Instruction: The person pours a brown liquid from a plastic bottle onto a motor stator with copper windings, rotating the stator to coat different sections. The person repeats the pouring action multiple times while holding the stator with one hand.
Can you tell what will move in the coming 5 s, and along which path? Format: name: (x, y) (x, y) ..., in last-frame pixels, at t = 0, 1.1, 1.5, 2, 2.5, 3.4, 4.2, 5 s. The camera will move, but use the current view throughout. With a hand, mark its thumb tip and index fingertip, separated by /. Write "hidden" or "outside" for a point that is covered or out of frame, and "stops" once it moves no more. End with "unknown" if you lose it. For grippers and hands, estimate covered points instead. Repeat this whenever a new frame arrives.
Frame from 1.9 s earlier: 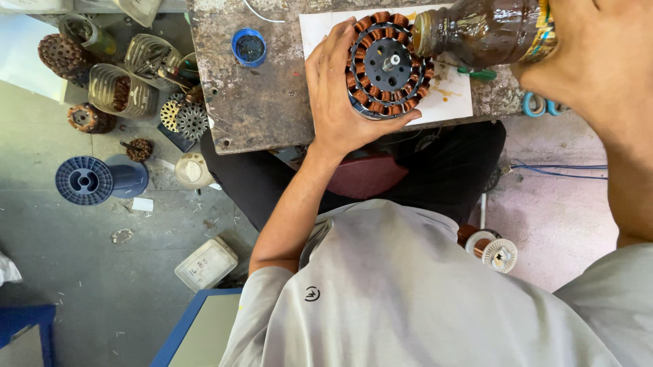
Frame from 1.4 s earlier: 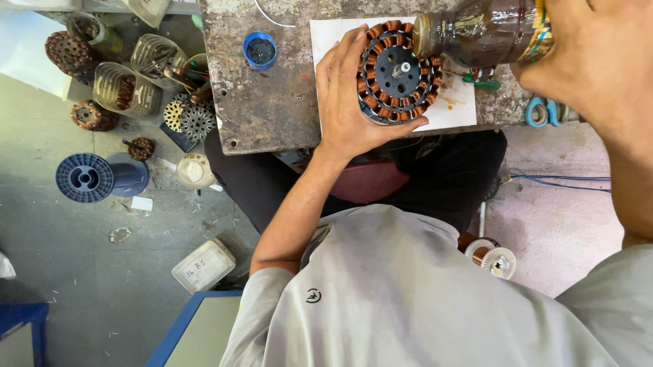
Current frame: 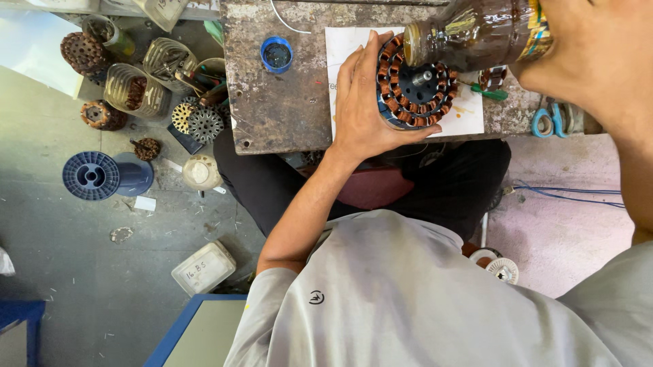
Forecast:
plastic bottle of brown varnish: (488, 33) (484, 67) (487, 75) (500, 74) (512, 76) (517, 99) (530, 87) (542, 64)
right hand: (527, 50)/(532, 17) (537, 83)/(523, 31) (533, 92)/(529, 32) (542, 88)/(543, 40) (552, 93)/(558, 51) (560, 110)/(564, 62) (579, 104)/(584, 61) (582, 95)/(590, 41)

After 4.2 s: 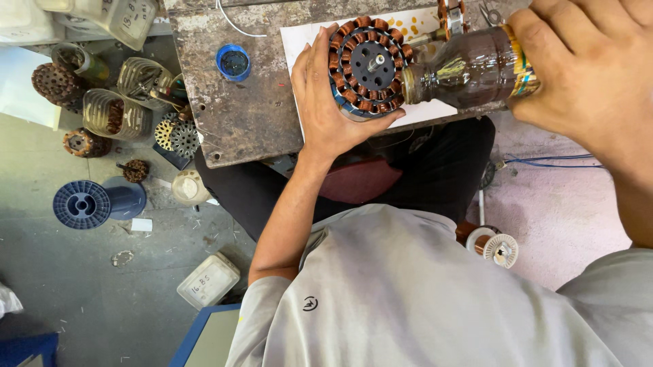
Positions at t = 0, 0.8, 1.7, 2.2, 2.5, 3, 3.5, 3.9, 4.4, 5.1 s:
plastic bottle of brown varnish: (484, 67) (493, 42) (488, 16) (478, 5) (470, 0) outside outside outside outside (414, 16)
left hand: (401, 110)/(323, 36) (401, 113)/(322, 31) (399, 115)/(322, 36) (400, 116)/(321, 36) (399, 115)/(318, 35) (396, 118)/(317, 36) (396, 120)/(313, 35) (396, 119)/(312, 33) (396, 121)/(309, 35) (396, 120)/(301, 29)
right hand: (534, 79)/(531, 36) (538, 69)/(535, 14) (533, 38)/outside (521, 29)/outside (528, 22)/outside (509, 17)/outside (484, 8)/outside (489, 12)/outside (484, 22)/outside (466, 31)/outside

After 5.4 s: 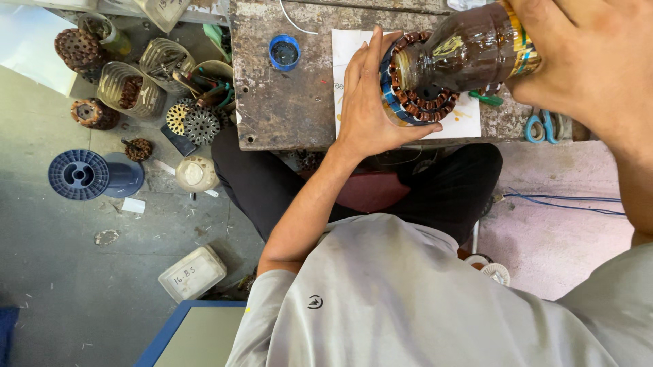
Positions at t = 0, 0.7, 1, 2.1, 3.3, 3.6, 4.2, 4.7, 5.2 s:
plastic bottle of brown varnish: (477, 49) (485, 71) (490, 70) (528, 95) (573, 114) (572, 100) (578, 94) stops
copper-wound stator with blue rim: (418, 82) (416, 75) (417, 74) (421, 74) (435, 41) (439, 30) outside stops
copper-wound stator with silver rim: (491, 89) (491, 89) (491, 89) (491, 89) (491, 89) (491, 89) (491, 89) (491, 89) (539, 61)
left hand: (436, 128)/(372, 30) (437, 124)/(375, 29) (438, 123)/(374, 30) (438, 122)/(381, 31) (453, 73)/outside (455, 63)/outside (435, 27)/outside (429, 35)/outside (479, 79)/(483, 58)
right hand: (522, 61)/(512, 8) (531, 80)/(519, 31) (533, 83)/(529, 36) (562, 108)/(572, 70) (520, 128)/(564, 106) (522, 111)/(580, 92) (528, 104)/(585, 87) (526, 104)/(588, 87) (529, 101)/(589, 82)

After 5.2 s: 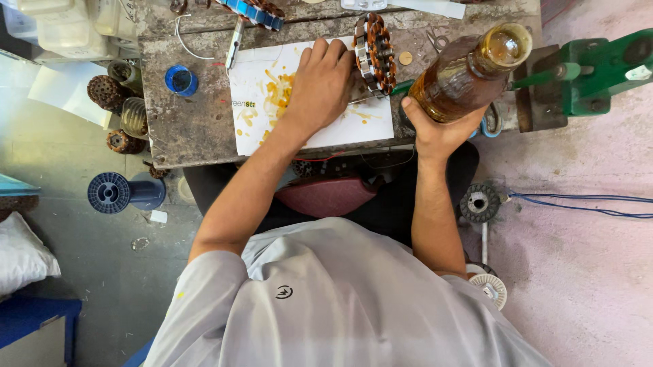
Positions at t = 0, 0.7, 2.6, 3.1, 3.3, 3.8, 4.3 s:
plastic bottle of brown varnish: (465, 79) (458, 74) (352, 86) (356, 99) (354, 104) (356, 91) (357, 88)
copper-wound stator with silver rim: (374, 55) hidden hidden (292, 106) stops
right hand: (408, 96)/(478, 65) (401, 94)/(477, 60) (377, 106)/(360, 71) (378, 117)/(368, 80) (380, 117)/(370, 80) (387, 105)/(372, 73) (389, 103)/(370, 71)

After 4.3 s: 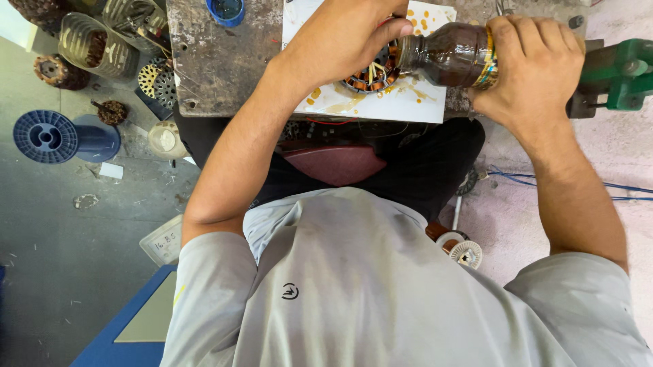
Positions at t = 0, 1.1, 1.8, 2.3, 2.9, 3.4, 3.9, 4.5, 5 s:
plastic bottle of brown varnish: (464, 55) (460, 50) (458, 53) (453, 56) (463, 41) (463, 40) (457, 47) (456, 41) (462, 34)
left hand: (409, 30)/(400, 17) (408, 32)/(389, 25) (400, 28)/(391, 25) (404, 32)/(398, 17) (400, 30)/(398, 19) (393, 27)/(400, 15) unknown
right hand: (493, 78)/(497, 39) (497, 71)/(495, 36) (498, 71)/(493, 34) (495, 71)/(493, 36) (498, 66)/(495, 32) (498, 64)/(492, 28) (503, 65)/(495, 29) (495, 62)/(489, 27) (502, 59)/(494, 21)

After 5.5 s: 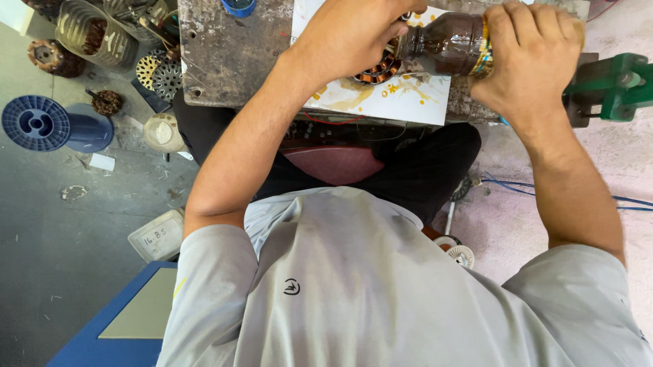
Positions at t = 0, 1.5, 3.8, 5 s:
plastic bottle of brown varnish: (459, 44) (459, 60) stops
right hand: (502, 67)/(499, 28) (507, 72)/(499, 44) (508, 75)/(501, 40) (511, 73)/(504, 41)

